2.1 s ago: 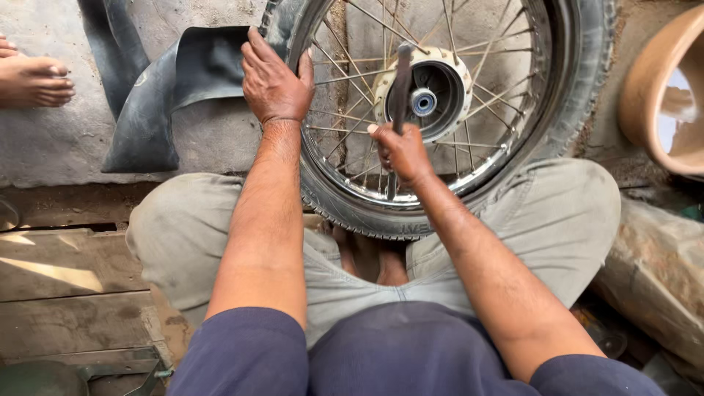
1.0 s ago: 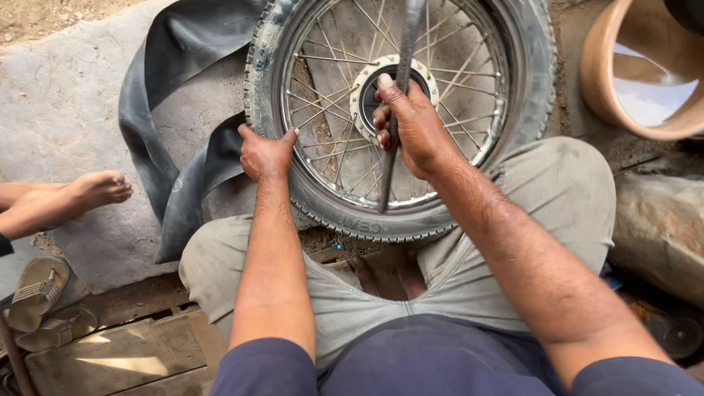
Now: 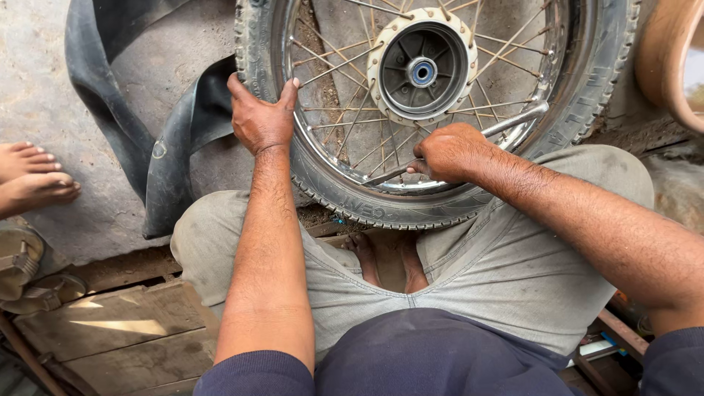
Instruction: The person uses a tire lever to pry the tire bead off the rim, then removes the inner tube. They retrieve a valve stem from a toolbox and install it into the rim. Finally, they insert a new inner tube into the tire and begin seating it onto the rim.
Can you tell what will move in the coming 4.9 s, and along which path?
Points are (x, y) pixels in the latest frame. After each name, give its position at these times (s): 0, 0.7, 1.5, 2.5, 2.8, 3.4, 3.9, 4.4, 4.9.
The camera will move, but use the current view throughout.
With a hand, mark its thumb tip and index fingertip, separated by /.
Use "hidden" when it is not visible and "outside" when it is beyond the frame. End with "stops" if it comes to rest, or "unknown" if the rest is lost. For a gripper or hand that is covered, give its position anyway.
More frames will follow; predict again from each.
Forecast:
spoked motorcycle wheel with tire: (424, 72) (426, 70) (421, 61) (424, 61) (425, 56) (432, 53) (433, 62) (425, 55) (431, 54)
metal tire lever: (460, 144) (446, 200) (372, 230) (380, 165) (430, 140) (429, 141) (426, 153) (417, 159) (356, 246)
left hand: (298, 81)/(230, 74) (300, 83)/(238, 77) (282, 34)/(188, 4) (296, 64)/(218, 41) (292, 64)/(217, 49) (292, 63)/(232, 51) (295, 67)/(238, 60) (294, 65)/(236, 61) (300, 55)/(240, 47)
right hand: (410, 173)/(428, 162) (478, 214)/(483, 212) (361, 244)/(358, 239) (405, 202)/(418, 181) (442, 149)/(460, 142) (435, 146)/(449, 134) (435, 157)/(445, 143) (420, 172)/(429, 165) (348, 272)/(355, 258)

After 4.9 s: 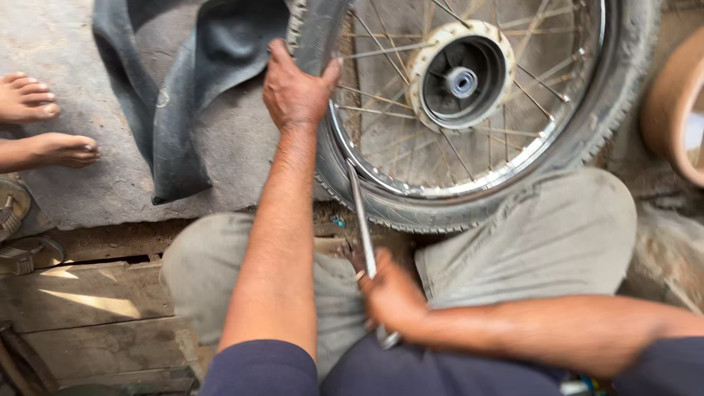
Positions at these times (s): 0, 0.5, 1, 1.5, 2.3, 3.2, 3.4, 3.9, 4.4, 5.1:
spoked motorcycle wheel with tire: (462, 79) (467, 84) (475, 102) (468, 99) (470, 99) (473, 104) (477, 97) (485, 106) (471, 107) (471, 104)
metal tire lever: (366, 251) (367, 228) (335, 206) (433, 184) (449, 188) (336, 259) (354, 254) (356, 228) (423, 198) (466, 195)
left hand: (338, 62)/(283, 45) (340, 53)/(292, 26) (335, 67)/(284, 57) (343, 78)/(285, 64) (343, 81)/(284, 59) (353, 84)/(293, 55) (352, 74)/(291, 47) (359, 95)/(302, 83) (350, 91)/(293, 80) (346, 93)/(290, 80)
right hand: (357, 276)/(363, 263) (357, 241)/(352, 233) (317, 246)/(326, 248) (457, 234)/(461, 200) (468, 201)/(477, 194) (320, 292)/(323, 280) (340, 306)/(344, 289) (343, 263)/(343, 277) (454, 249)/(465, 226) (501, 206)/(519, 208)

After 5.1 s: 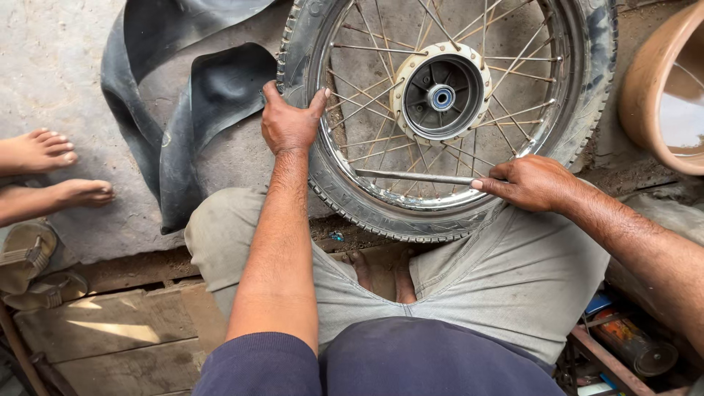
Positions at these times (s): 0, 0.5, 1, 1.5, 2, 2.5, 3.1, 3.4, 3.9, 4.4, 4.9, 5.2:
spoked motorcycle wheel with tire: (441, 95) (442, 94) (441, 104) (448, 103) (453, 99) (454, 97) (456, 89) (451, 84) (443, 78) stops
metal tire lever: (445, 179) (443, 185) (430, 230) (363, 278) (375, 273) (345, 247) (358, 210) (430, 184) (445, 169) (442, 171) (451, 187) (434, 203)
left hand: (326, 92)/(274, 84) (323, 93)/(270, 79) (328, 103)/(276, 90) (334, 102)/(277, 86) (337, 97)/(280, 81) (334, 75)/(293, 62) (321, 71)/(280, 66) (329, 78)/(277, 68) (325, 79)/(268, 64) (318, 85)/(262, 63) stops
right hand: (477, 185)/(496, 189) (459, 189)/(481, 184) (446, 241)/(456, 241) (346, 314)/(351, 303) (367, 300)/(367, 288) (333, 268)/(331, 259) (363, 257)/(372, 248) (458, 199)/(474, 190) (458, 171)/(481, 171) (443, 180)/(468, 175) (477, 209)/(463, 195) (440, 224)/(449, 196)

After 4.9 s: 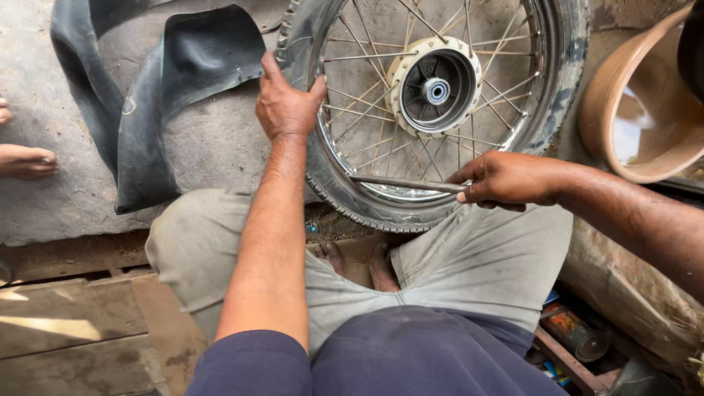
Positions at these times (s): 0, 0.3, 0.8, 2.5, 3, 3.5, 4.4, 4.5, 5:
spoked motorcycle wheel with tire: (435, 88) (429, 92) (430, 89) (450, 99) stops
metal tire lever: (438, 187) (420, 202) (341, 260) (459, 260) stops
black rubber inner tube strip: (141, 99) (141, 99) (141, 99) (141, 99) (173, 39) outside hidden hidden (531, 241)
left hand: (320, 81)/(267, 51) (321, 78)/(263, 47) (324, 73)/(267, 40) (202, 93)/(167, 82) (85, 76)/(88, 84) unknown
right hand: (461, 208)/(447, 196) (426, 221)/(434, 197) (325, 289)/(333, 278) (458, 197)/(472, 188) (433, 198)/(443, 170) (413, 197)/(424, 148) (391, 223)/(450, 108) (383, 257)/(484, 134) (566, 232)/(514, 172)

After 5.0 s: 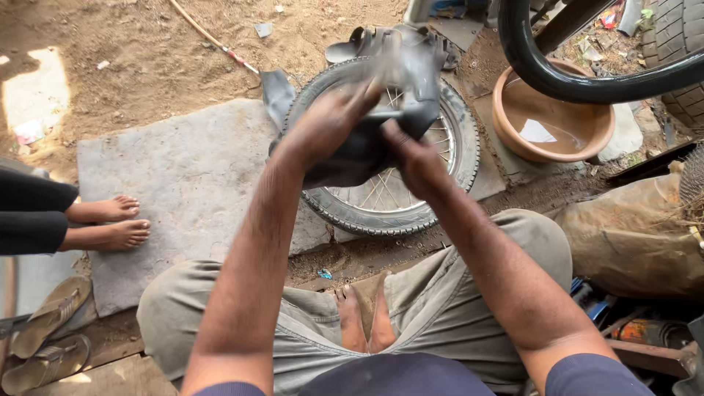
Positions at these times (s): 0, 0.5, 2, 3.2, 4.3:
black rubber inner tube strip: (374, 132) (346, 150) (315, 136) (339, 111) (388, 143)
left hand: (379, 94)/(378, 85) (316, 189)/(308, 173) (259, 58)/(288, 47) (149, 19)/(211, 10) (354, 159)/(358, 150)
right hand: (388, 125)/(369, 122) (406, 102)/(394, 100) (382, 90)/(328, 104) (388, 158)/(372, 136) (450, 67)/(438, 60)

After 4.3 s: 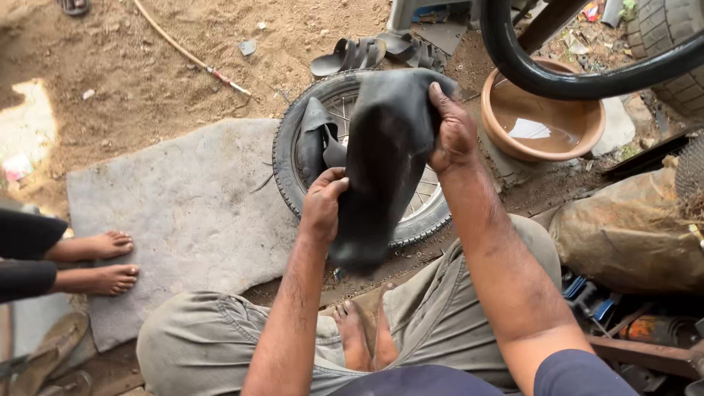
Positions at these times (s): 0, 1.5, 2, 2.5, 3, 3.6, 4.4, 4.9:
black rubber inner tube strip: (380, 160) (431, 163) (384, 162) (401, 120) (510, 55) (425, 50) (420, 78) (412, 7)
left hand: (347, 177)/(350, 167) (344, 255)/(342, 242) (330, 181)/(350, 191) (360, 198)/(329, 144) (226, 71)/(233, 53) (297, 158)/(273, 143) (173, 106)/(228, 103) (105, 46)/(149, 18)
right hand: (437, 83)/(425, 76) (516, 83)/(497, 77) (435, 124)/(414, 124) (460, 55)/(458, 87) outside outside outside outside/(480, 2)

